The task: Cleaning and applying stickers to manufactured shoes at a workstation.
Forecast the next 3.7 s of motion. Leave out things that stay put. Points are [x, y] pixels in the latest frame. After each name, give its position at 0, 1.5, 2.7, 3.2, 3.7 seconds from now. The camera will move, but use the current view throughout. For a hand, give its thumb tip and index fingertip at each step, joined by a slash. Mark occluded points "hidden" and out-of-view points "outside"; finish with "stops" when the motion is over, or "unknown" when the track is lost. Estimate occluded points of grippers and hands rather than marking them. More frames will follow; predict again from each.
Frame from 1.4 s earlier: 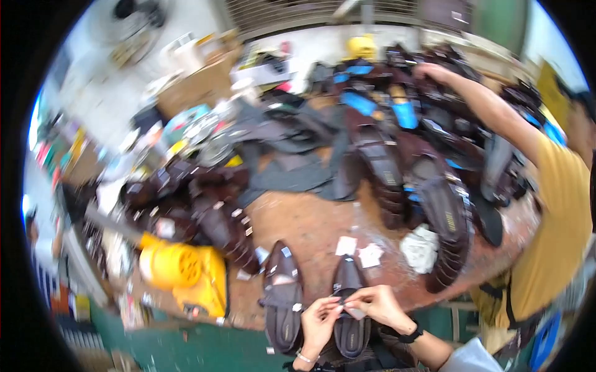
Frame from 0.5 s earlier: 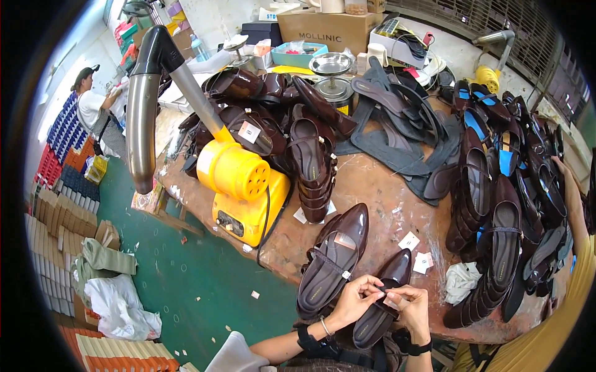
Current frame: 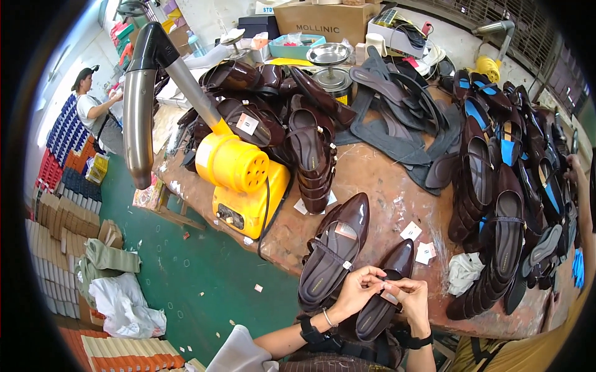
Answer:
burgundy strap shoe with tag: [386, 289] [250, 2] hidden hidden hidden
stack of burgundy shoes with tag: [334, 249] [293, 45] hidden hidden hidden
stack of three burgundy shoes: [506, 223] [506, 223] [528, 249] [532, 253] [536, 261]
stack of four burgundy shoes: [480, 288] [480, 288] [489, 293] [491, 293] [494, 284]
left hand: [385, 285]/[385, 273] [253, 51]/[254, 29] [455, 223]/[459, 211] [485, 285]/[467, 291] [489, 280]/[464, 286]
right hand: [387, 288]/[387, 286] [416, 277]/[413, 273] [506, 291]/[513, 296] [496, 302]/[506, 312] [491, 301]/[513, 311]

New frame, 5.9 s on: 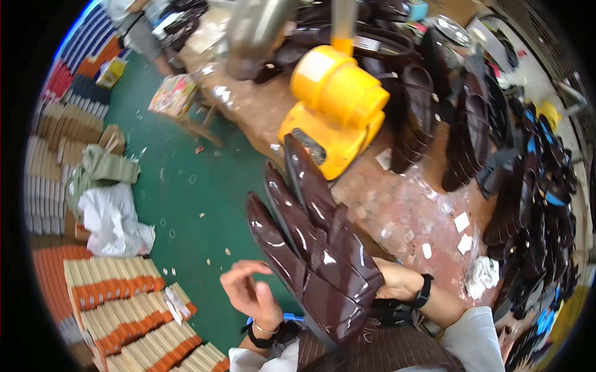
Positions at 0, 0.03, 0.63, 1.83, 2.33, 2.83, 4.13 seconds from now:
stack of three burgundy shoes: [317, 246] [306, 248] [239, 140] [198, 178] [245, 149] [226, 137] [452, 169]
stack of four burgundy shoes: [468, 139] [468, 139] [468, 139] [468, 139] [468, 139] [468, 139] [481, 149]
left hand: [259, 286]/[249, 268] [248, 279]/[237, 265] [211, 224]/[207, 221] [227, 222]/[250, 202] [242, 184]/[261, 166] [215, 168]/[239, 138] [418, 212]/[413, 200]
right hand: [346, 271]/[331, 263] [340, 262]/[324, 258] [288, 133]/[260, 148] [276, 231]/[274, 185] [430, 217]/[419, 207] [449, 215]/[442, 208] [487, 177]/[484, 166]

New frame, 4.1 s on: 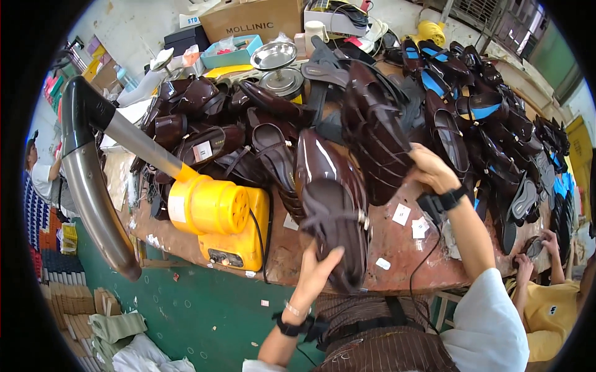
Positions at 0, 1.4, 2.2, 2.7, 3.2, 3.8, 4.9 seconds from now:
stack of three burgundy shoes: [332, 206] [334, 159] stops
stack of four burgundy shoes: [377, 135] [205, 303] [184, 300] [184, 265] [182, 268] [183, 302] [197, 284]
left hand: [342, 248]/[337, 235] [164, 338]/[162, 306] [151, 343]/[147, 310] [126, 288]/[129, 259] [126, 275]/[130, 253] [133, 323]/[133, 289] [202, 313]/[210, 288]
right hand: [402, 154]/[393, 145] [220, 266]/[220, 285] [199, 262]/[197, 283] [193, 225]/[181, 240] [196, 240]/[173, 253] [202, 276]/[198, 283] [345, 268]/[337, 263]

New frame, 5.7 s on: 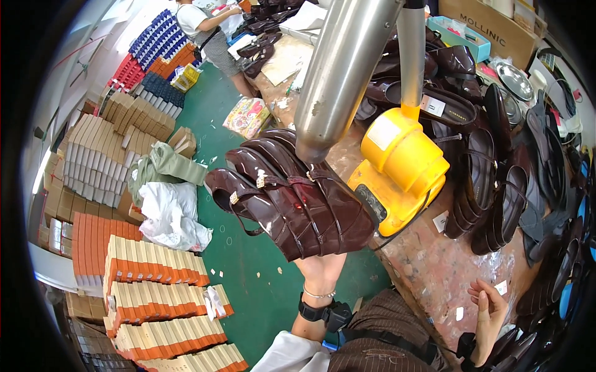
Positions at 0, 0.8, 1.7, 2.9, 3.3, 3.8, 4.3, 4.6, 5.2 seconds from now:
stack of four burgundy shoes: [293, 200] [278, 221] [547, 226] hidden [535, 221] stops
stack of four burgundy shoes: hidden hidden [557, 278] [509, 283] [334, 290] [285, 219] [289, 173] [293, 178] [281, 228]
left hand: [278, 229]/[306, 197] [266, 253]/[279, 216] [526, 267]/[524, 246] [441, 316]/[461, 276] [285, 307]/[307, 271] [252, 246]/[260, 219] [259, 195]/[264, 174] [255, 207]/[262, 184] [243, 272]/[254, 236]
right hand: [482, 291]/[479, 281] [479, 300]/[477, 292] [554, 307]/[549, 301] [481, 360]/[494, 325] [378, 312]/[363, 305] [451, 263]/[430, 257] [485, 270]/[478, 261] [488, 273]/[483, 262] [481, 274]/[477, 263]

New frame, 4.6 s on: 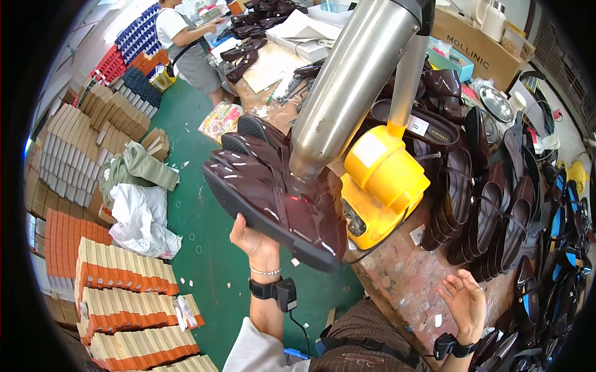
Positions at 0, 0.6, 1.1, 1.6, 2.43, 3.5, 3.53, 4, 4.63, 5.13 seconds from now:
stack of four burgundy shoes: [277, 191] [263, 241] [281, 275] [279, 247] [293, 214] [267, 236] [265, 239] [378, 289] [514, 303] [524, 251]
stack of three burgundy shoes: [498, 350] [498, 350] [498, 350] [498, 350] [498, 350] [498, 350] [498, 350] [498, 350] [494, 364] [515, 351]
left hand: [236, 218]/[244, 195] [223, 284]/[233, 248] [253, 295]/[264, 274] [272, 276]/[298, 254] [272, 230]/[297, 206] [254, 262]/[270, 240] [257, 264]/[271, 243] [340, 302]/[353, 290] [492, 312]/[488, 294] [516, 251]/[505, 249]
right hand: [466, 281]/[461, 272] [460, 282]/[455, 273] [312, 318]/[322, 274] [323, 322]/[305, 306] [444, 306]/[441, 297] [460, 316]/[460, 307] [463, 318]/[463, 309] outside outside outside

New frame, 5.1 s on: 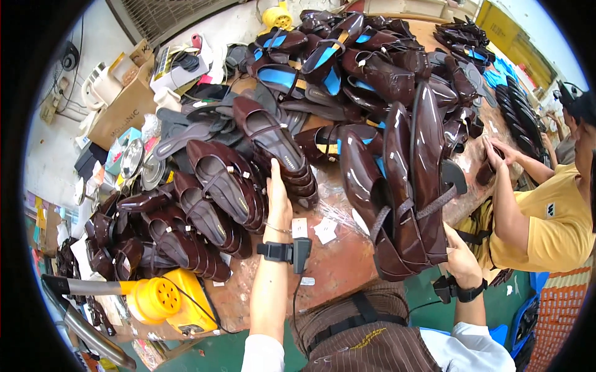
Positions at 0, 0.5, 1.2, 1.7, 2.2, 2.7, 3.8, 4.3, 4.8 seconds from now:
stack of four burgundy shoes: [277, 149] [289, 139] stops
stack of three burgundy shoes: [400, 186] [254, 325] [193, 359] [171, 347] [177, 355] [194, 364] [181, 344] [178, 358] outside
left hand: [272, 161]/[282, 163] [218, 314]/[221, 288] outside outside/[157, 368] outside outside [184, 369]/[174, 350] outside/[169, 358] outside
right hand: [429, 251]/[426, 215] [315, 329]/[290, 327] [186, 339]/[191, 334] [159, 328]/[163, 327] [164, 332]/[170, 330] outside/[185, 357] [261, 286]/[254, 286] [260, 272]/[257, 270] [267, 272]/[256, 271]

